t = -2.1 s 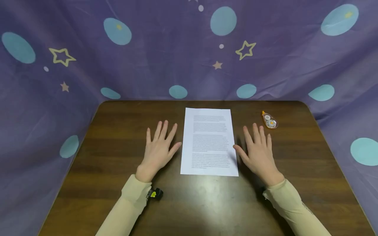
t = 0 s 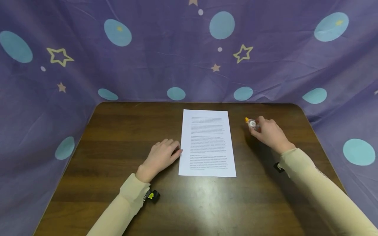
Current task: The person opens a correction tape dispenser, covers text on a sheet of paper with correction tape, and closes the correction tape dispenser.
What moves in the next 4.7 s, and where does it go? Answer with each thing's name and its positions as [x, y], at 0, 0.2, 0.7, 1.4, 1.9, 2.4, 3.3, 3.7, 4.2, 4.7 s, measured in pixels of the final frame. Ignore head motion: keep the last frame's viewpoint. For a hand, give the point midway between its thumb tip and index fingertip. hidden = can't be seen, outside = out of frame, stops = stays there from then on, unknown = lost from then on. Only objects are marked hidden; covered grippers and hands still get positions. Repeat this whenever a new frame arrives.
orange and clear correction tape dispenser: [253, 124] [246, 127] [231, 135] [218, 140] [218, 140] [221, 138] [218, 129] [208, 117] [198, 115] [197, 115]
left hand: [176, 150] [176, 151] [177, 151] [195, 146] [205, 142] [207, 144] [188, 137] [186, 130] stops
right hand: [250, 127] [243, 129] [227, 137] [217, 142] [217, 142] [218, 139] [212, 132] [203, 118] [193, 117] [191, 119]

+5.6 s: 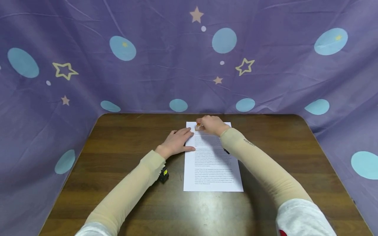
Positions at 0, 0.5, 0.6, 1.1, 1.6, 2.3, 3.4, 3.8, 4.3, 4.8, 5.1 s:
orange and clear correction tape dispenser: [201, 126] [202, 126] [201, 125] [201, 126] [202, 126] [210, 126] [223, 126] [228, 126] [230, 126] [228, 126] [220, 126]
right hand: [195, 129] [196, 128] [195, 128] [194, 128] [196, 128] [203, 129] [217, 129] [223, 128] [226, 128] [223, 127] [214, 128]

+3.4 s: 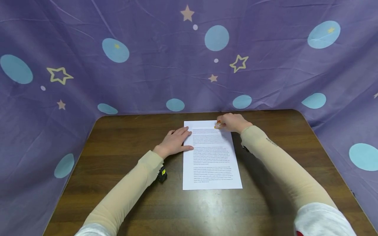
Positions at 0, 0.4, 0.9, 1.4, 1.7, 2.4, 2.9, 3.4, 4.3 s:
orange and clear correction tape dispenser: [220, 124] [225, 124] [227, 124] [225, 124] [217, 124] [208, 125] [208, 125] [211, 126] [223, 126]
right hand: [215, 127] [220, 126] [223, 126] [220, 125] [211, 126] [202, 129] [203, 128] [206, 128] [219, 128]

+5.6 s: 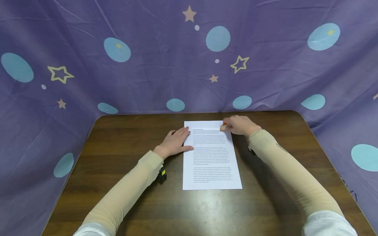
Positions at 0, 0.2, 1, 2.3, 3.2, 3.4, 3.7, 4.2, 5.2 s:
orange and clear correction tape dispenser: [226, 127] [220, 126] [203, 127] [198, 128] [202, 128] [203, 128] [205, 128] [208, 128] [217, 128]
right hand: [220, 129] [215, 129] [198, 130] [193, 131] [197, 131] [198, 131] [200, 131] [203, 131] [212, 131]

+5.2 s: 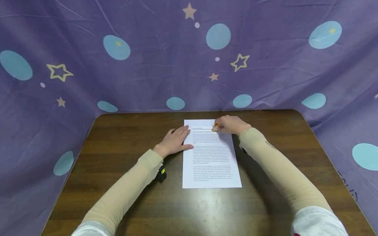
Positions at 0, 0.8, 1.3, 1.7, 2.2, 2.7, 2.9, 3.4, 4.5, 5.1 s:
orange and clear correction tape dispenser: [217, 127] [226, 127] [230, 127] [230, 128] [218, 125] [202, 127] [199, 127] [197, 128] [206, 127] [214, 127]
right hand: [212, 130] [221, 129] [225, 129] [224, 130] [214, 127] [197, 129] [194, 130] [193, 130] [200, 131] [210, 131]

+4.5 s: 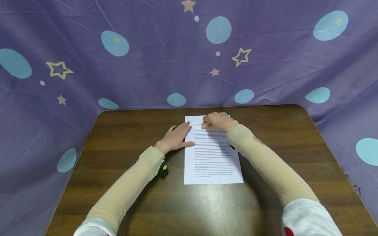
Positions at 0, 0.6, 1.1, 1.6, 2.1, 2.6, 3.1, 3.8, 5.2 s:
orange and clear correction tape dispenser: [207, 124] [216, 124] [223, 124] [224, 124] [221, 125] [208, 126] [205, 127] [210, 127] [224, 127]
right hand: [202, 128] [212, 128] [219, 126] [221, 127] [216, 128] [203, 130] [202, 129] [207, 129] [221, 129]

